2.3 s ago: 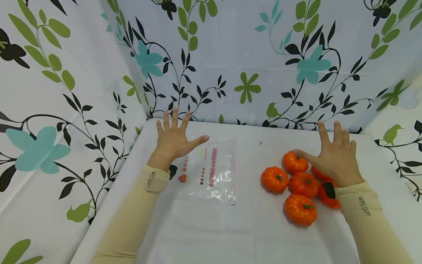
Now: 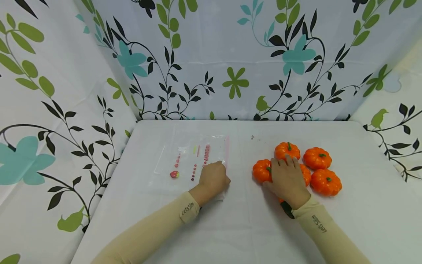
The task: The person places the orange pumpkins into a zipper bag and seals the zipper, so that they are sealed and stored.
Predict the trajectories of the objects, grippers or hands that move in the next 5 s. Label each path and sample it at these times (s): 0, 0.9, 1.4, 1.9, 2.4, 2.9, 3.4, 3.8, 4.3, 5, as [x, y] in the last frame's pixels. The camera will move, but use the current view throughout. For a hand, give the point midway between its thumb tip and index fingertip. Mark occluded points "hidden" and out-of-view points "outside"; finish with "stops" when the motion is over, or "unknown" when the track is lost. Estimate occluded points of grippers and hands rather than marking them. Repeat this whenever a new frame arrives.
small orange pumpkin: [264, 171] [252, 161] [232, 155] [224, 166] [214, 166] [205, 167] [196, 167] [196, 168] [191, 169] [190, 167]
left hand: [219, 179] [210, 163] [211, 158] [212, 162] [216, 164] [215, 165] [214, 163] [216, 164] [217, 164] [216, 160]
right hand: [265, 172] [251, 161] [231, 155] [221, 166] [215, 171] [214, 174] [216, 166] [214, 171] [213, 171] [269, 148]

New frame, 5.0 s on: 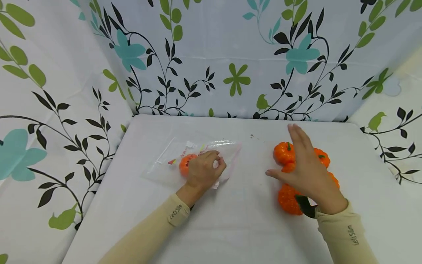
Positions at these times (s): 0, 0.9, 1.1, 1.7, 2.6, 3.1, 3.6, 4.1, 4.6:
small orange pumpkin: [291, 199] [291, 199] [292, 199] [282, 196] [243, 161] [229, 166] hidden hidden hidden
right hand: [272, 148] [291, 191] [292, 198] [278, 196] [242, 160] [226, 163] [219, 167] [215, 169] [229, 162]

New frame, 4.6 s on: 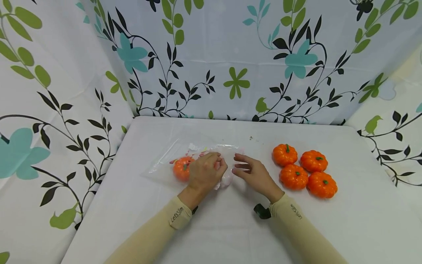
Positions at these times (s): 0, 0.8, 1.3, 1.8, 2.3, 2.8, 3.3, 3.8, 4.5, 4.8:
small orange pumpkin: hidden [201, 166] [193, 166] [197, 165] stops
small orange pumpkin: [294, 177] [294, 177] [294, 177] [294, 177] [294, 177] [294, 177] [295, 176] [287, 177] [245, 169] [238, 168]
right hand: [229, 163] [217, 170] [216, 178] [241, 161] [291, 141] [294, 164] [292, 176] [286, 177] [244, 170] [236, 170]

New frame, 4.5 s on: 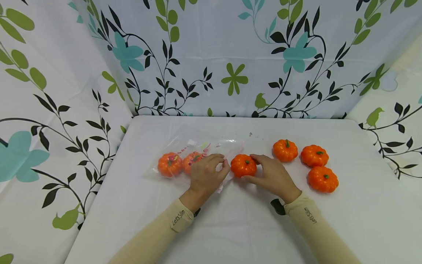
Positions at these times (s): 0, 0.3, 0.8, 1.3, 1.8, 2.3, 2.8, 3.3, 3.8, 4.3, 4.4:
small orange pumpkin: [243, 166] [237, 166] [229, 161] [219, 156] [215, 154] [214, 151] [208, 147] [203, 145] stops
right hand: [244, 167] [236, 167] [227, 164] [221, 159] [227, 163] [224, 163] [216, 158] [219, 159] [268, 137] [282, 138] [282, 141]

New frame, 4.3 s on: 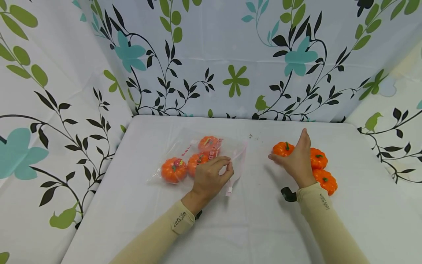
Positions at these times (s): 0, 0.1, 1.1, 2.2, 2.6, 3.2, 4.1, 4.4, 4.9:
small orange pumpkin: [284, 152] [283, 152] [265, 156] [233, 161] [229, 159] [225, 158] [221, 152] [215, 147] [210, 145]
right hand: [283, 140] [283, 144] [263, 155] [230, 162] [224, 160] [226, 160] [230, 162] [225, 159] [220, 150]

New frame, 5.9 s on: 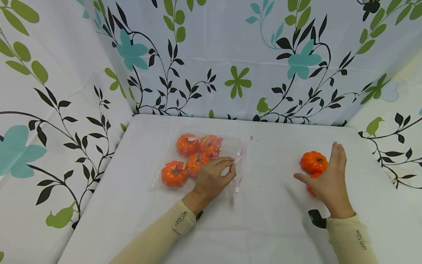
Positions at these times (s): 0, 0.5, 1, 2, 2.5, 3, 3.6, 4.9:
small orange pumpkin: [318, 185] [318, 185] [320, 186] [268, 167] [247, 163] [235, 158] [230, 155] [228, 151]
right hand: [310, 158] [325, 182] [319, 185] [269, 167] [245, 163] [234, 160] [230, 159] [235, 165]

